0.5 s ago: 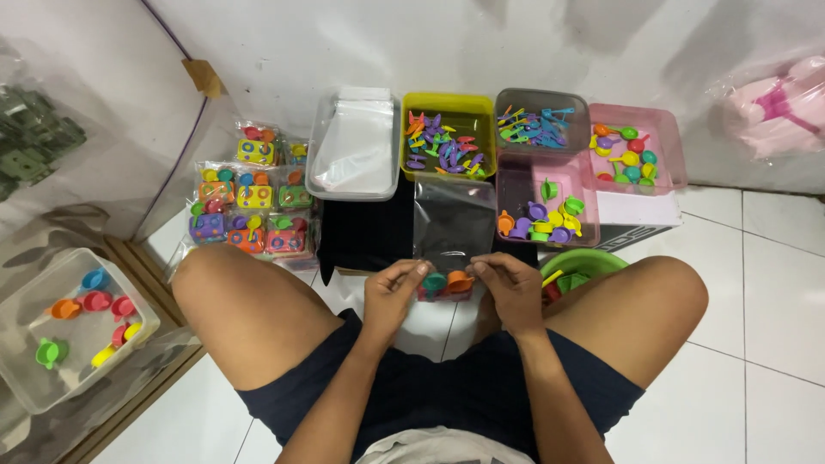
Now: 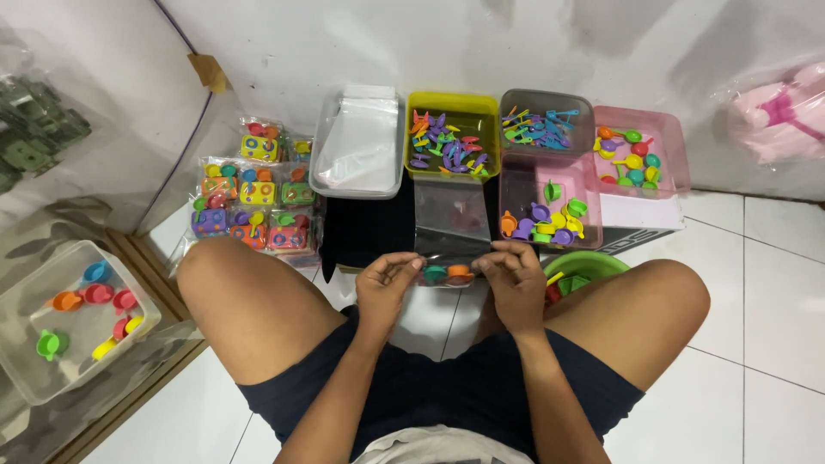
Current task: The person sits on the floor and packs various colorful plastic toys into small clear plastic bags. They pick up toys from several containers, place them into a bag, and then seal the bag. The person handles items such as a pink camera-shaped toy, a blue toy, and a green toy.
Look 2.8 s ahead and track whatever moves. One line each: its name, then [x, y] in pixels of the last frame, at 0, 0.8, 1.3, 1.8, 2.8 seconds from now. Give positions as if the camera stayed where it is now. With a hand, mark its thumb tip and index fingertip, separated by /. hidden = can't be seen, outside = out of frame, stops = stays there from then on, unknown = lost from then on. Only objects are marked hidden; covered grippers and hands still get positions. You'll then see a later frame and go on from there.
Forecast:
left hand: [421, 264]/[417, 255] [423, 269]/[426, 257] [421, 268]/[427, 265] [445, 288]/[429, 252] [438, 286]/[428, 251]
right hand: [483, 259]/[490, 245] [478, 265]/[477, 254] [471, 266]/[471, 264] [475, 264]/[474, 259] [454, 283]/[469, 241]

